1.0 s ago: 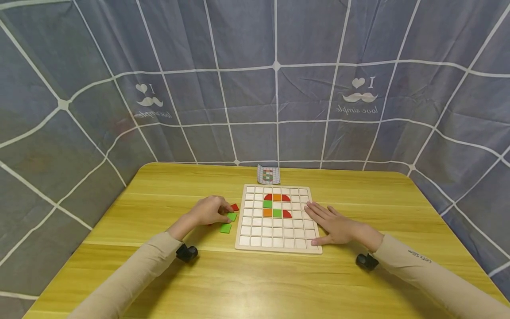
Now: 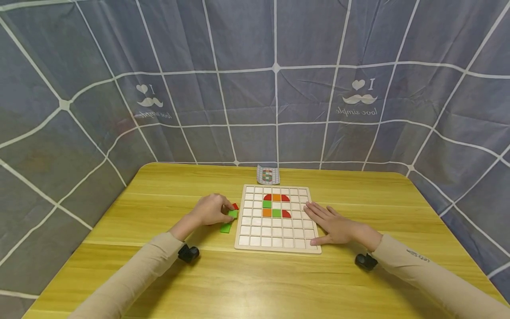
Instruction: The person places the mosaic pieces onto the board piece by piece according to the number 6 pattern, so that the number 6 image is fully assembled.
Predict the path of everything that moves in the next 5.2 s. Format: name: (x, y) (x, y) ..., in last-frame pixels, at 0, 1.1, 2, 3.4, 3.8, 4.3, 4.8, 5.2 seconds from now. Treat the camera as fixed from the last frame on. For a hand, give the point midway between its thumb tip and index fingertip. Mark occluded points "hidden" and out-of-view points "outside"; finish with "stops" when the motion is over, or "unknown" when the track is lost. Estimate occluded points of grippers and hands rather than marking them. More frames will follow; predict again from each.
green square mosaic tile: (233, 214) (252, 210) (275, 214) (287, 222) stops
left hand: (231, 217) (251, 212) (273, 216) (287, 224) (287, 224) (283, 221) (266, 217) (249, 209)

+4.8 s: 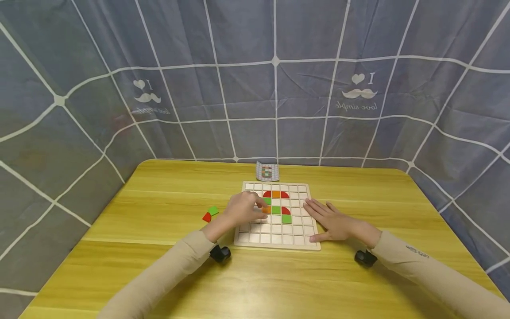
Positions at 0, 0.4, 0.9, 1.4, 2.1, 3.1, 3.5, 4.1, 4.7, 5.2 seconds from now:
red quarter-circle mosaic tile: (233, 203) (233, 203) (233, 203) (234, 203) (232, 206) (238, 205) (246, 209) (262, 215) (279, 222) (287, 227)
left hand: (265, 214) (248, 206) (233, 203) (232, 205) (229, 208) (234, 208) (244, 214) (259, 219) (277, 225) (284, 229)

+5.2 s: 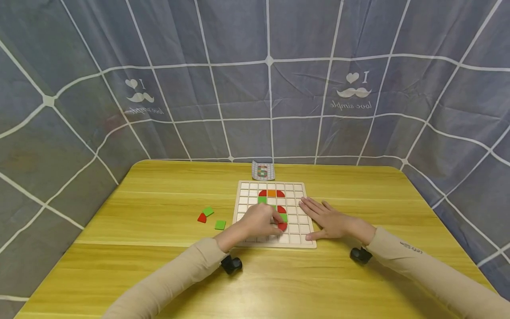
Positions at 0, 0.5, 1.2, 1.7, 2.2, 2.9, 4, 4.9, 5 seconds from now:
left hand: (280, 229) (281, 230) (282, 229) (274, 223) (253, 214) (228, 215) (218, 226) stops

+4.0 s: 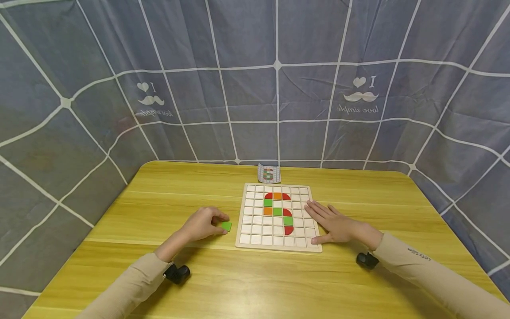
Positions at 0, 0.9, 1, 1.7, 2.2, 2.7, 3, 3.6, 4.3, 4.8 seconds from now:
green square mosaic tile: (226, 226) (225, 226) (225, 226) (238, 222) (254, 221) (267, 223) (274, 226) (278, 229) stops
left hand: (224, 227) (223, 229) (223, 229) (236, 224) (253, 224) (267, 226) (272, 228) (277, 230) stops

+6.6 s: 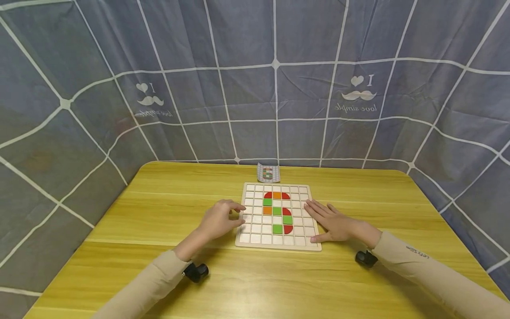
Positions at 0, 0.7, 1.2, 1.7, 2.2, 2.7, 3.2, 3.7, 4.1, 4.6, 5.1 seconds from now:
red quarter-circle mosaic tile: (207, 218) (207, 218) (207, 218) (207, 218) (205, 219) (204, 218) (204, 218) (206, 218) (214, 219) (226, 219) (241, 220)
left hand: (242, 216) (216, 215) (209, 215) (207, 215) (204, 216) (202, 219) (204, 220) (206, 219) (214, 220) (226, 220) (241, 222)

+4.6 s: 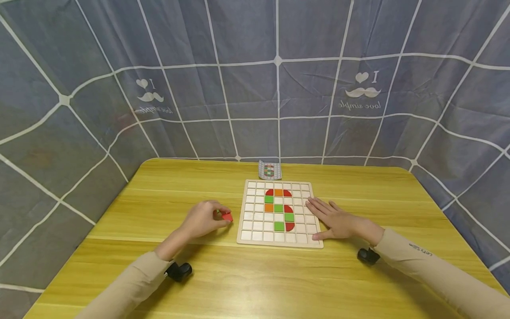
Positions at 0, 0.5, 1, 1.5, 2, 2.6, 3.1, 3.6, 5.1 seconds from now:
red quarter-circle mosaic tile: (227, 217) (242, 218) (258, 220) (267, 223) stops
left hand: (227, 218) (243, 220) (258, 222) (268, 225) (269, 227) (266, 226) (267, 225) (247, 213) (214, 211)

